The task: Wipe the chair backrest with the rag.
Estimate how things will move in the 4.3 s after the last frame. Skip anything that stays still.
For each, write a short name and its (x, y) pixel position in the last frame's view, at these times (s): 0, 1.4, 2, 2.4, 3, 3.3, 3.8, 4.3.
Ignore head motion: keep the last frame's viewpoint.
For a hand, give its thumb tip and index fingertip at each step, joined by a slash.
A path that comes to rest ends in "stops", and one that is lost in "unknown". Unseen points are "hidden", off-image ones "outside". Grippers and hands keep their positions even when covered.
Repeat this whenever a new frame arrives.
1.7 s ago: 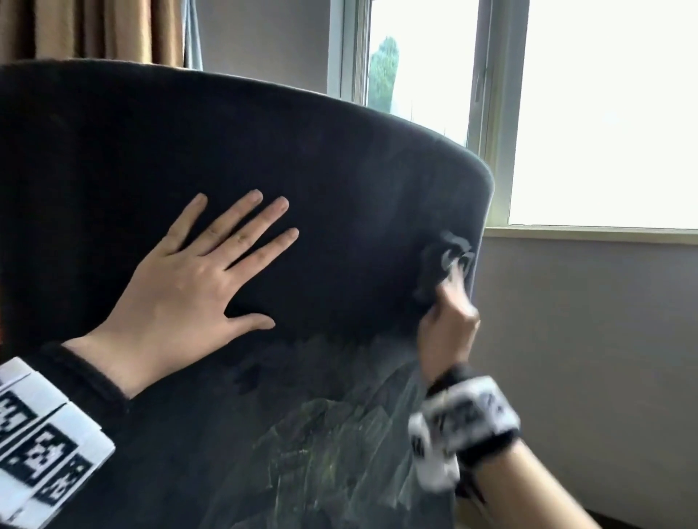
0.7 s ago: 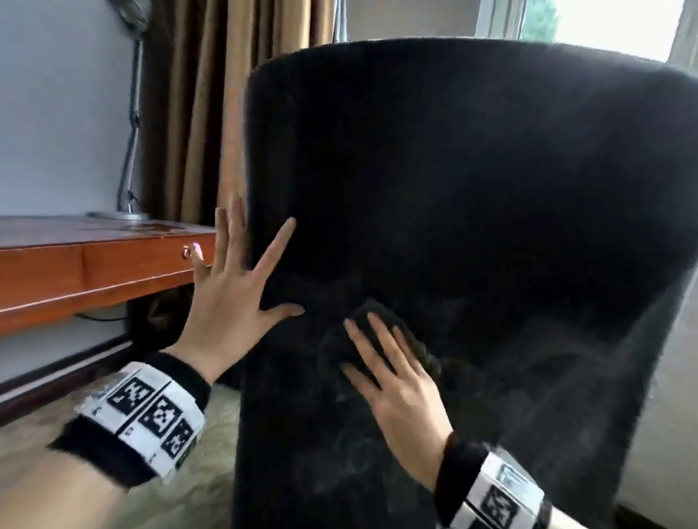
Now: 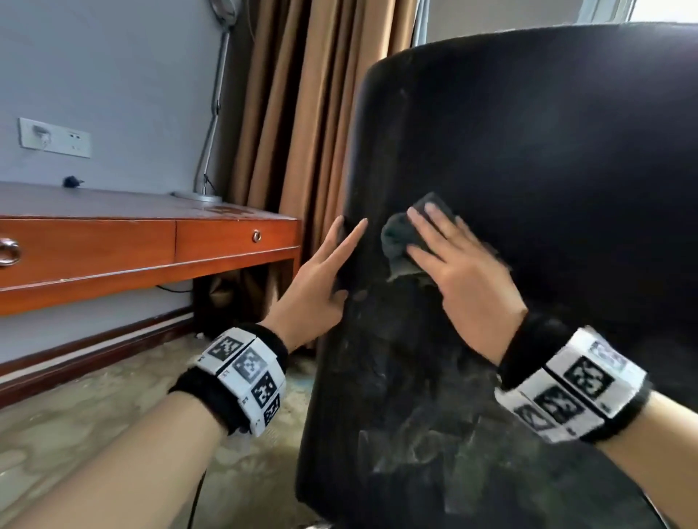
grey-blue rag: (423, 240) (393, 239) (408, 108) (429, 259) (494, 294) (519, 313) (576, 289) (593, 350)
black swivel office chair: (523, 289) (510, 291) (513, 294) (521, 290) (540, 285) (558, 292) (563, 291) (579, 295)
left hand: (343, 295)/(365, 217) (349, 333)/(346, 235) (366, 335)/(345, 239) (358, 379)/(372, 291) (353, 381)/(372, 297) (373, 374)/(398, 287) (420, 377)/(453, 282) (472, 363)/(504, 273)
right hand: (442, 274)/(416, 257) (414, 269)/(395, 258) (428, 147)/(404, 131) (452, 302)/(425, 276) (493, 338)/(470, 304) (546, 344)/(503, 329) (612, 322)/(557, 292) (635, 390)/(578, 351)

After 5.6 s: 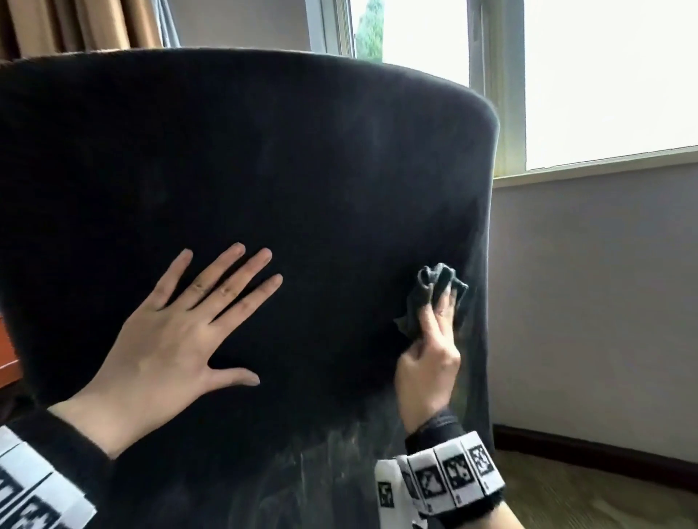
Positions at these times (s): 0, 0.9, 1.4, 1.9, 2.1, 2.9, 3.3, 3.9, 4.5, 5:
grey-blue rag: (433, 297) (474, 260) (398, 185) (477, 264) (470, 330) (471, 313) (471, 304) (476, 409) (478, 423) (476, 381)
black swivel office chair: (262, 305) (269, 298) (277, 298) (272, 304) (276, 295) (283, 284) (296, 291) (300, 297) stops
left hand: (258, 378)/(265, 282) (273, 309)/(280, 194) (246, 313)/(264, 187) (242, 317)/(254, 193) (268, 304)/(264, 197) (231, 317)/(241, 209) (314, 350)/(321, 265) (305, 345)/(312, 266) (293, 349)/(312, 265) (303, 346)/(316, 262)
right hand: (426, 348)/(426, 289) (457, 274)/(467, 242) (405, 245)/(398, 169) (457, 272)/(475, 235) (448, 350)/(459, 308) unknown

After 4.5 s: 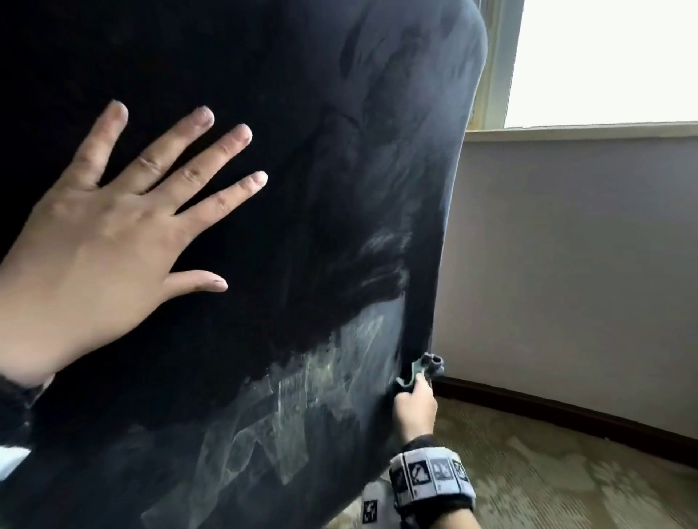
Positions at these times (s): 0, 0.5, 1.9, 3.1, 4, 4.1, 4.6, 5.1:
grey-blue rag: (422, 371) (426, 332) (381, 291) (265, 457) (302, 486) (308, 470) (328, 484) (352, 501)
black swivel office chair: (229, 224) (231, 221) (215, 223) (183, 231) (183, 232) (185, 231) (198, 241) (200, 251)
left hand: (220, 278)/(250, 179) (232, 275)/(255, 176) (229, 272)/(248, 171) (158, 309)/(173, 181) (139, 311)/(146, 181) (135, 312)/(142, 181) (160, 377)/(170, 250) (159, 376)/(170, 250)
right hand: (404, 393)/(408, 369) (415, 364)/(413, 345) (363, 333)/(378, 272) (262, 477)/(239, 461) (302, 512)/(273, 497) (307, 491)/(286, 480) (319, 484)/(302, 477) (351, 512)/(327, 503)

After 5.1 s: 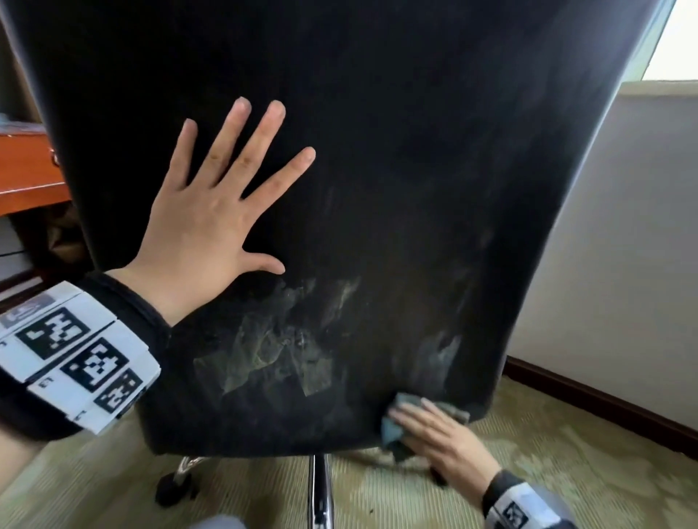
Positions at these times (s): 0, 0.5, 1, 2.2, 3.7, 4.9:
grey-blue rag: (414, 423) (440, 375) (469, 358) (437, 262) (303, 322) (441, 283)
black swivel office chair: (325, 158) (323, 159) (326, 161) (329, 141) (359, 145) (403, 169)
left hand: (275, 270)/(304, 151) (274, 270)/(301, 149) (276, 271)/(302, 148) (291, 274)/(328, 163) (247, 250)/(230, 125) (313, 294)/(334, 224)
right hand: (413, 432)/(391, 419) (443, 389)/(418, 377) (463, 401)/(444, 372) (463, 295)/(439, 256) (307, 345)/(298, 311) (424, 308)/(437, 272)

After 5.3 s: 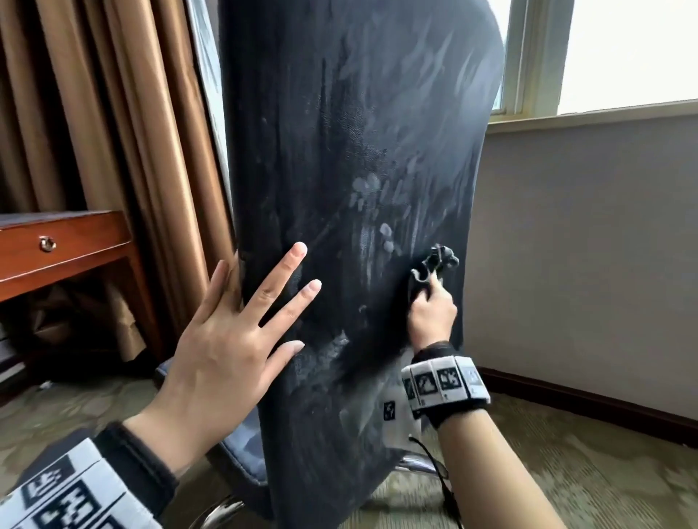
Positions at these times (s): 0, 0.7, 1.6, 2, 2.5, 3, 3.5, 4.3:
grey-blue rag: (433, 270) (336, 260) (278, 426) (257, 475) (384, 373) (420, 356) (410, 356) (427, 348)
black swivel office chair: (360, 224) (345, 217) (334, 219) (337, 221) (338, 232) (348, 241) stops
left hand: (296, 337)/(305, 278) (279, 339)/(290, 281) (246, 339)/(263, 282) (245, 390)/(262, 313) (256, 387)/(271, 325) (276, 386)/(296, 331) (284, 384)/(303, 331) (287, 385)/(307, 335)
right hand: (421, 292)/(419, 271) (348, 290)/(339, 239) (278, 437)/(267, 419) (259, 474)/(250, 458) (365, 406)/(378, 361) (406, 389)/(414, 353) (396, 389)/(400, 345) (418, 377)/(421, 338)

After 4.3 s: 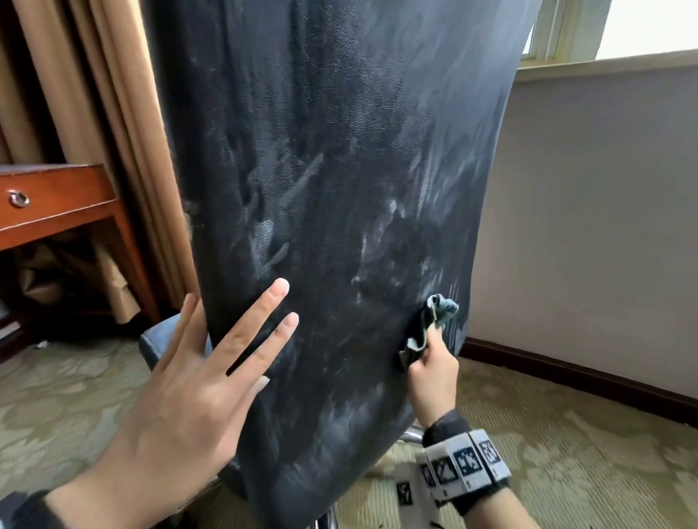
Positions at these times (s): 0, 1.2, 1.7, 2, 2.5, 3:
grey-blue rag: (431, 325) (343, 405) (273, 461) (269, 500) (294, 419) (331, 391)
black swivel office chair: (344, 191) (334, 203) (316, 205) (308, 205) (299, 207) (293, 211)
left hand: (263, 372)/(288, 313) (267, 411)/(283, 329) (203, 400)/(228, 330) (179, 400)/(200, 329) (166, 398)/(187, 327) (160, 396)/(179, 327)
right hand: (419, 356)/(425, 314) (330, 433)/(346, 383) (270, 485)/(253, 470) (263, 513)/(241, 496) (292, 444)/(275, 436) (328, 419)/(306, 409)

